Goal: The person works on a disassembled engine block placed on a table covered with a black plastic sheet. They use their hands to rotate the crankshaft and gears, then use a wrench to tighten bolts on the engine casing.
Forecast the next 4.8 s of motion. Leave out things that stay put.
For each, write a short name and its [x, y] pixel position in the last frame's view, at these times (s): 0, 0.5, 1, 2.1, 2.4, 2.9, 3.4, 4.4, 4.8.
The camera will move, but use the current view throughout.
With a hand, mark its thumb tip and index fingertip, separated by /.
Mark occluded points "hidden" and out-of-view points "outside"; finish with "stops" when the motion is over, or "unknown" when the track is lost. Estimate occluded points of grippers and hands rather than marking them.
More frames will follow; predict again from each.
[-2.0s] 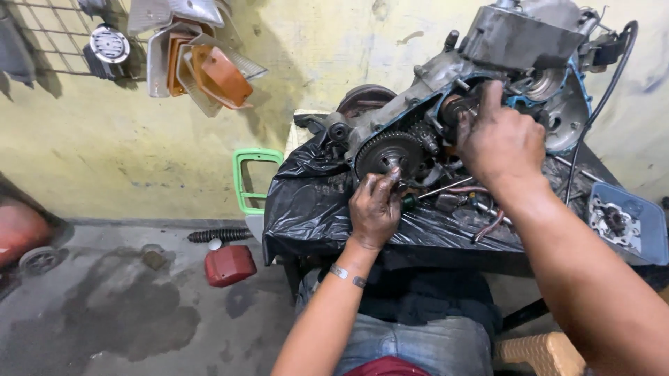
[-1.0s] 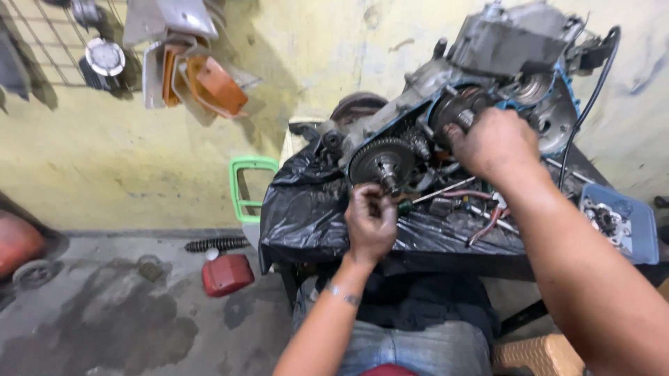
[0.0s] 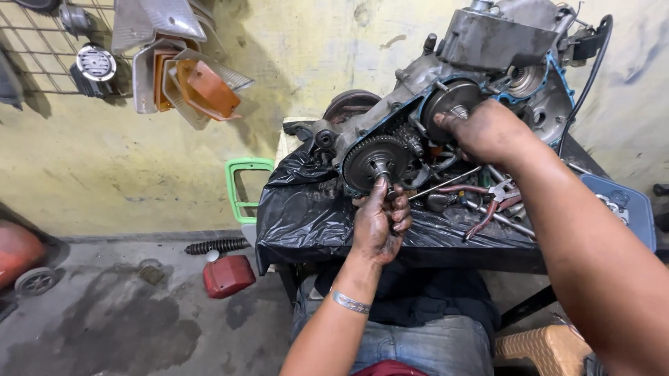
steel crankshaft: [455, 109] [446, 110] [453, 108] [454, 117] [452, 115] [441, 110] [443, 114] stops
right hand: [443, 119]/[463, 150] [471, 126]/[477, 113] [448, 106]/[453, 146] [477, 122]/[488, 150] [474, 115]/[472, 107] [436, 141]/[464, 117] [449, 104]/[475, 125] [459, 131]/[468, 130] [444, 130]/[472, 123]

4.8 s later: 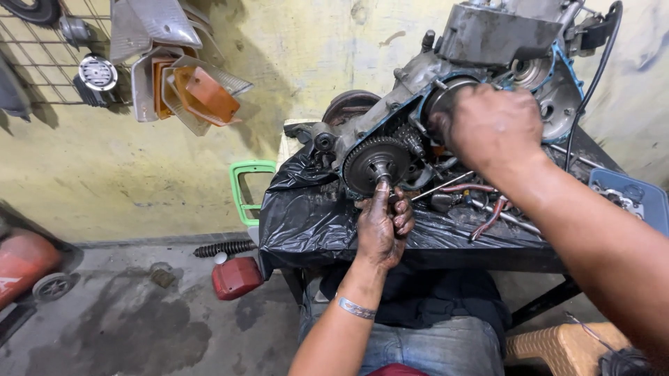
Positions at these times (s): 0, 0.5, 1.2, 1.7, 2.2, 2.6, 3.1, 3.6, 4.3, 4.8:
steel crankshaft: [445, 107] [453, 109] stops
right hand: [444, 126]/[472, 117] [467, 100]/[487, 106] [458, 123]/[480, 116] [458, 128]/[446, 146] [462, 130]/[474, 117] [473, 116]/[470, 135] [504, 97]/[440, 141] [481, 114]/[475, 126] [472, 115]/[463, 137] [485, 118]/[469, 140]

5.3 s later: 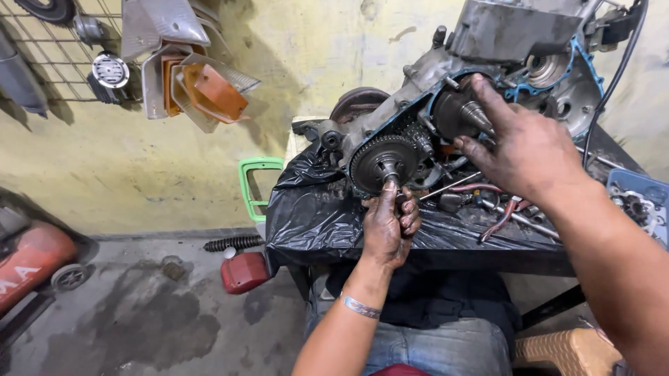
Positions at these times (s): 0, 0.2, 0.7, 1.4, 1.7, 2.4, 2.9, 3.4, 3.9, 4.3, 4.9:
steel crankshaft: [465, 111] [459, 110] [468, 105] [463, 104] [460, 104] [448, 107] [448, 108] [451, 109] [459, 93] [457, 88] [466, 100]
left hand: [391, 182]/[408, 193] [389, 181]/[406, 192] [390, 180]/[408, 192] [389, 178]/[407, 191] [390, 179]/[408, 191] [391, 179]/[407, 191] [391, 179]/[408, 191] [373, 178]/[380, 191] [433, 102]/[403, 62] [437, 98]/[414, 82] [419, 107]/[414, 89]
right hand: [460, 144]/[474, 76] [461, 137]/[472, 72] [454, 135]/[477, 186] [453, 126]/[488, 95] [473, 101]/[461, 142] [446, 126]/[475, 59] [459, 87]/[491, 117] [451, 108]/[478, 93] [452, 101]/[473, 75] [454, 99]/[467, 77] [478, 112]/[469, 118]

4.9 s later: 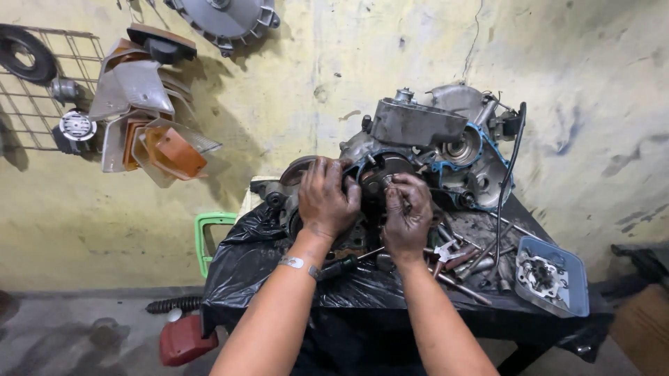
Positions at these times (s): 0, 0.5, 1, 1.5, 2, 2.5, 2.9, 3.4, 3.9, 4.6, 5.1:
left hand: [351, 180]/[347, 165] [353, 180]/[345, 165] [351, 182]/[342, 167] [343, 184]/[342, 168] [362, 194]/[344, 168] [369, 191]/[345, 167] stops
right hand: [395, 188]/[390, 193] [400, 174]/[394, 186] [398, 177]/[393, 184] [396, 176]/[393, 180] [398, 176]/[396, 181] stops

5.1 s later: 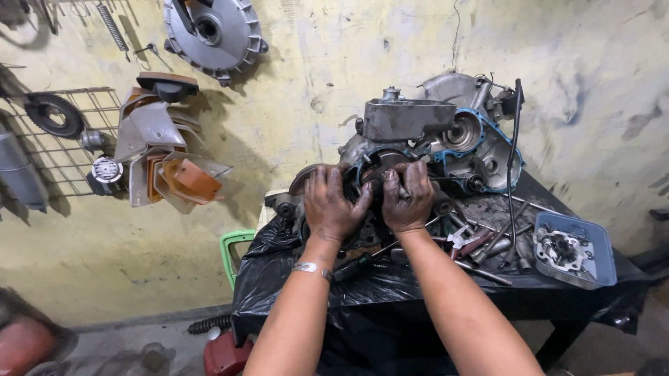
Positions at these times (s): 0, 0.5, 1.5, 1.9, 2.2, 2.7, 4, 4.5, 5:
left hand: [368, 186]/[343, 170] [367, 186]/[343, 170] [362, 187]/[338, 173] [364, 192]/[340, 174] [426, 235]/[423, 208] [514, 277]/[520, 251] [410, 206]/[427, 215] [476, 226]/[480, 221] [483, 264]/[475, 242]
right hand: [392, 174]/[394, 174] [391, 173]/[394, 174] [430, 138]/[426, 145] [441, 134]/[435, 139] [440, 191]/[442, 193] [554, 241]/[566, 236] [411, 189]/[410, 191] [498, 202]/[508, 195] [528, 226]/[534, 223]

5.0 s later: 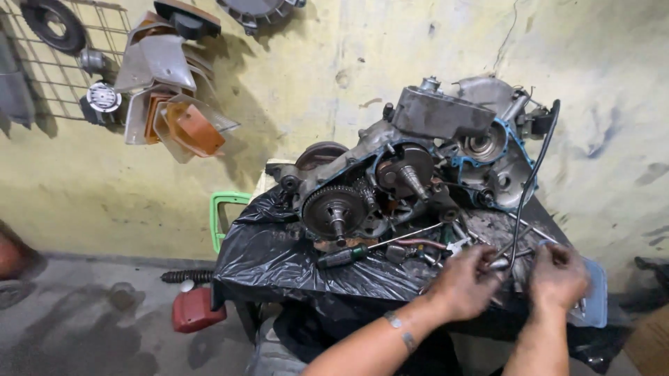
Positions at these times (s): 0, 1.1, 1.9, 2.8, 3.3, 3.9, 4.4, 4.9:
left hand: [503, 275]/[497, 251] [389, 235]/[387, 230] [278, 211]/[283, 202] [323, 250]/[318, 243] [356, 248]/[356, 246] [508, 290]/[513, 261] [478, 283]/[461, 238] [477, 261]/[468, 234]
right hand: [542, 245]/[548, 244] [388, 221]/[395, 222] [392, 229]/[393, 236] [347, 266]/[350, 243] [360, 258]/[361, 248] [561, 260]/[560, 248] [520, 273]/[522, 259] [481, 230]/[478, 229]

